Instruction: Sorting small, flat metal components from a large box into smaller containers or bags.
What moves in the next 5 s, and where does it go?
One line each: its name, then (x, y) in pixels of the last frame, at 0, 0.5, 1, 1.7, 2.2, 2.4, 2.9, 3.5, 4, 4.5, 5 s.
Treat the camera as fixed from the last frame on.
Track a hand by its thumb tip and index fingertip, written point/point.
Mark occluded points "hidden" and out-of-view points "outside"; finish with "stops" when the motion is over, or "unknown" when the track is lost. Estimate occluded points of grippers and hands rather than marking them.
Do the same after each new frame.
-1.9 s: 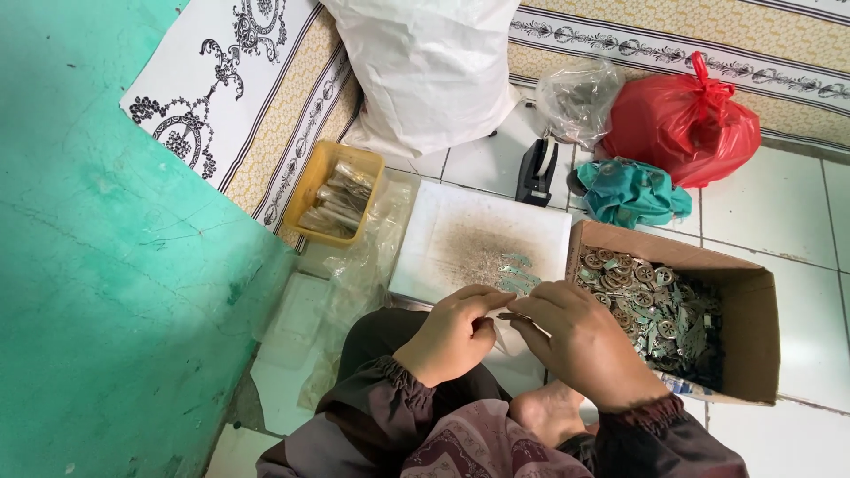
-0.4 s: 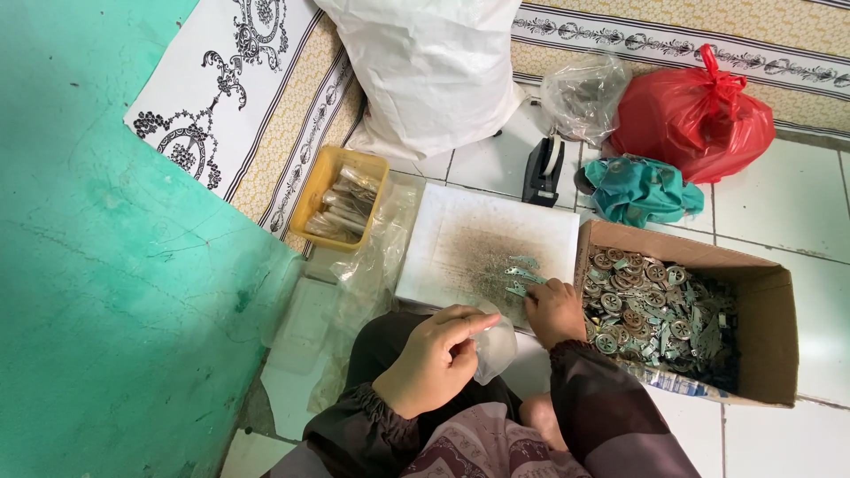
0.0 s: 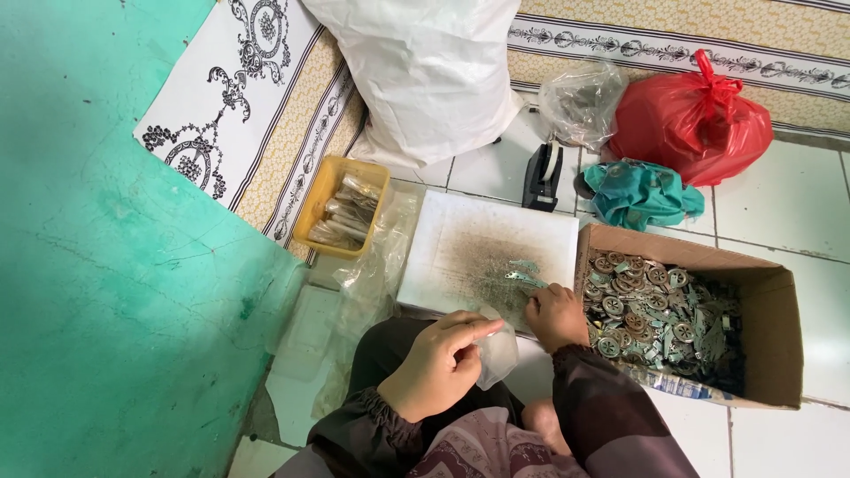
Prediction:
small clear plastic bag: (495, 356) (525, 355) (527, 351) (506, 339) (521, 340) (517, 344) (504, 355) (488, 338) (497, 342) (529, 354) (593, 371)
flat metal piece: hidden (546, 327) (532, 313) hidden hidden hidden hidden hidden hidden hidden hidden
flat metal piece: hidden hidden hidden (534, 286) (554, 312) hidden hidden hidden hidden hidden hidden
left hand: (473, 352)/(500, 327) (497, 350)/(527, 325) (497, 338)/(525, 317) (479, 341)/(506, 316) (497, 338)/(520, 312) (495, 335)/(518, 313) (472, 347)/(504, 325) (463, 339)/(487, 314) (474, 338)/(499, 315) (508, 344)/(540, 321) (575, 379)/(558, 361)
right hand: (533, 303)/(534, 302) (578, 347)/(570, 328) (547, 329)/(541, 312) (545, 295)/(548, 290) (583, 321)/(572, 309) (543, 338)/(527, 325) (534, 294)/(539, 272) (526, 286)/(527, 279) (542, 277)/(539, 271) (548, 364)/(535, 343) (623, 395)/(627, 386)

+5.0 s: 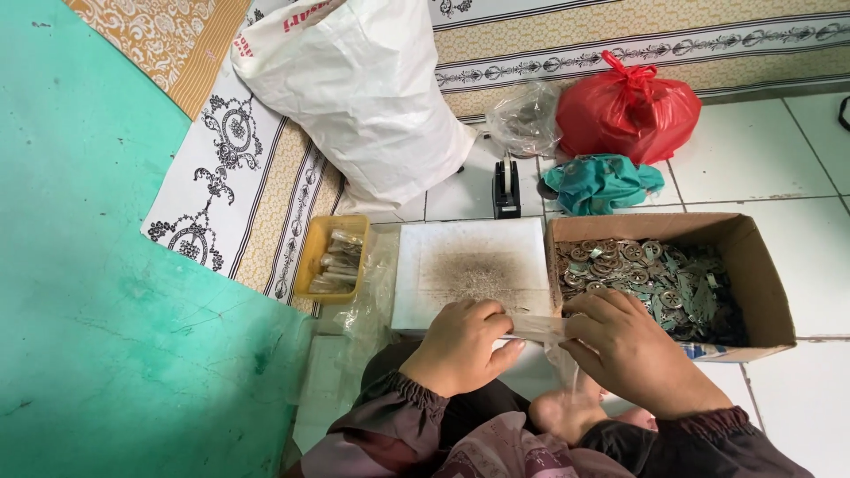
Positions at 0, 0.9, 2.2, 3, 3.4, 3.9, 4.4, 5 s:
small clear plastic bag: (538, 332) (528, 234) (491, 253) (494, 245) (495, 252) (503, 267) stops
left hand: (520, 341)/(506, 331) (501, 232)/(504, 226) (494, 282)/(497, 271) (495, 281)/(495, 253) (496, 289)/(494, 259) (486, 309)/(486, 296) (487, 321)/(487, 312) (481, 294)/(482, 277)
right hand: (570, 347)/(572, 338) (562, 230)/(545, 217) (518, 289)/(514, 269) (506, 290)/(506, 261) (509, 300)/(506, 278) (547, 327)/(526, 311) (540, 321)/(531, 312) (534, 298)/(547, 284)

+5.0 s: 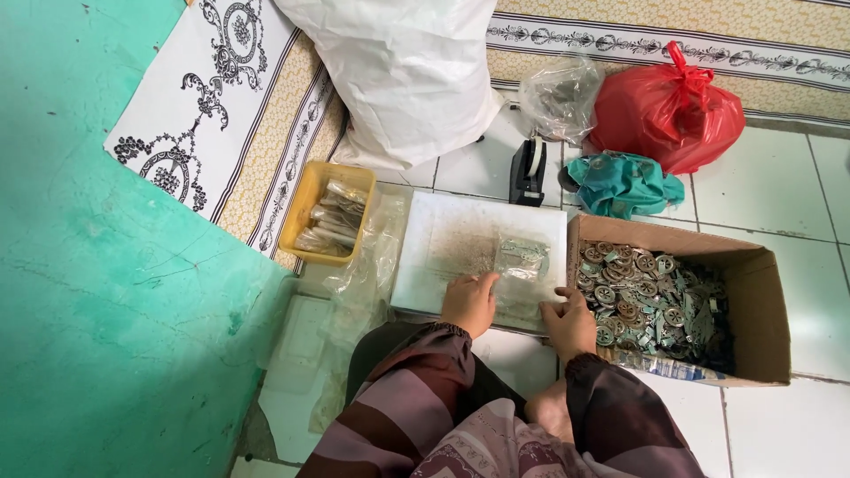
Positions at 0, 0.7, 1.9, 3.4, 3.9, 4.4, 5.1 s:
small clear plastic bag: (521, 272) (520, 257) (521, 266) (517, 284) (526, 298) (523, 289) (525, 288)
left hand: (491, 294)/(495, 276) (515, 317)/(520, 286) (507, 308)/(507, 300) (505, 308)/(496, 316) (510, 280)/(510, 282) (506, 311)/(502, 311) (522, 322)/(525, 297)
right hand: (545, 308)/(559, 295) (512, 310)/(520, 277) (525, 310)/(527, 306) (539, 322)/(539, 319) (552, 289)/(553, 286) (545, 320)/(545, 318) (541, 306)/(551, 300)

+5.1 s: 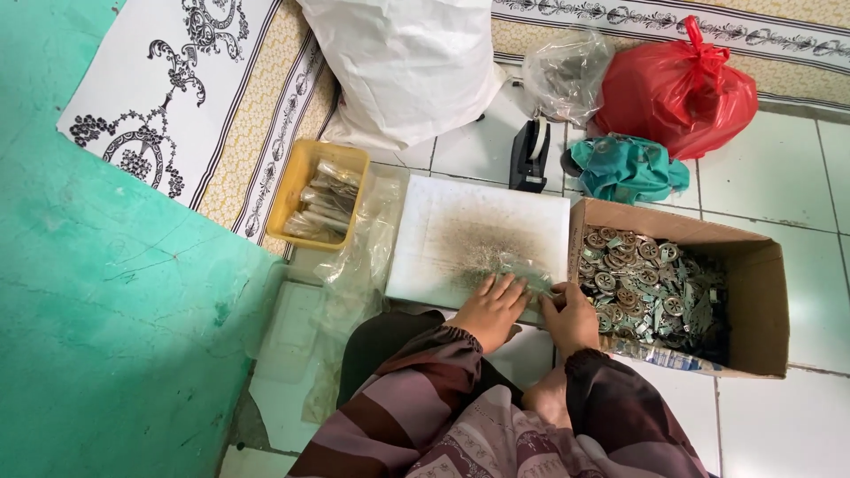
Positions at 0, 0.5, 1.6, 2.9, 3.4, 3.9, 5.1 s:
small clear plastic bag: (527, 281) (522, 279) (520, 263) (520, 268) (524, 270) (525, 277) (529, 283)
left hand: (524, 318)/(528, 292) (511, 347)/(528, 301) (516, 306)/(518, 284) (515, 313)/(519, 283) (507, 290)/(516, 268) (513, 291)/(517, 281) (504, 284)/(516, 270)
right hand: (544, 301)/(554, 294) (528, 346)/(543, 303) (531, 178)/(534, 181) (536, 209)/(552, 203) (547, 194)/(554, 191) (539, 286)/(547, 283) (534, 300)/(543, 287)

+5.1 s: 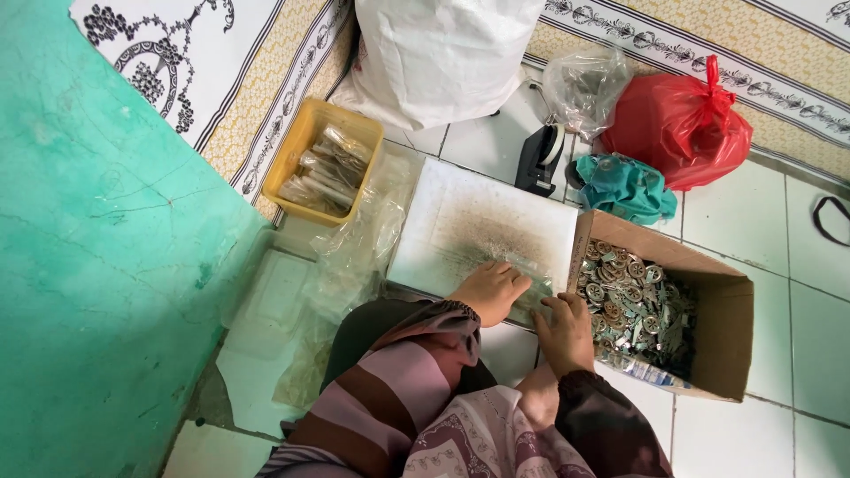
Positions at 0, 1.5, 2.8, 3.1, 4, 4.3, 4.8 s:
left hand: (510, 291)/(524, 280) (291, 124)/(274, 118) (603, 418)/(608, 407) (586, 393)/(594, 372) (595, 390)/(609, 362) stops
right hand: (535, 313)/(546, 301) (369, 166)/(400, 127) (608, 387)/(616, 370) (608, 377)/(600, 375) (634, 368)/(631, 354) (633, 357)/(635, 343) (615, 345)/(613, 327)

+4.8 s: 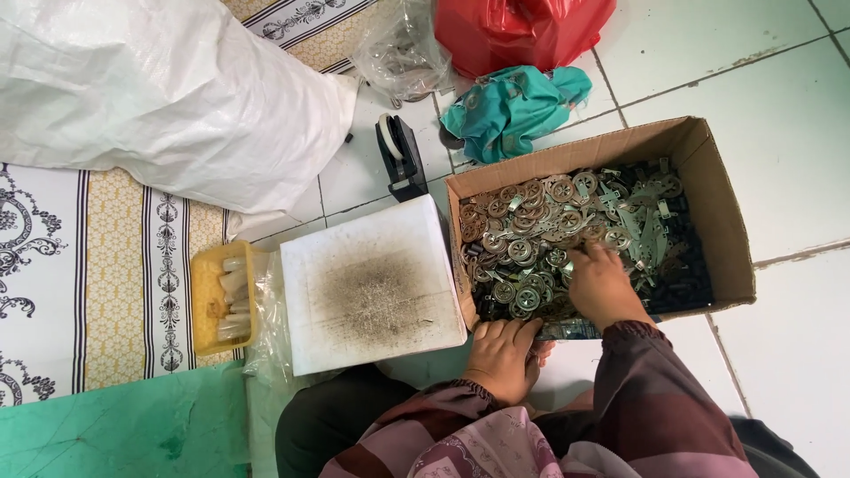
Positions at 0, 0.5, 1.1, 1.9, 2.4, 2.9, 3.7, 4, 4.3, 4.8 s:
left hand: (537, 359)/(536, 318) (536, 355)/(533, 318) (537, 357)/(534, 317) (535, 362)/(534, 321) (533, 359)/(538, 325) (561, 439)/(536, 384) (547, 467)/(517, 400) (542, 427)/(532, 400) (511, 365)/(512, 342) (529, 341)/(537, 323)
right hand: (578, 276)/(571, 254) (571, 286)/(564, 270) (649, 262)/(639, 239) (610, 270)/(606, 260) (609, 275)/(605, 266) (605, 312)/(606, 307) (627, 356)/(614, 347) (575, 320)/(564, 310) (573, 327)/(562, 332) (612, 303)/(611, 303)

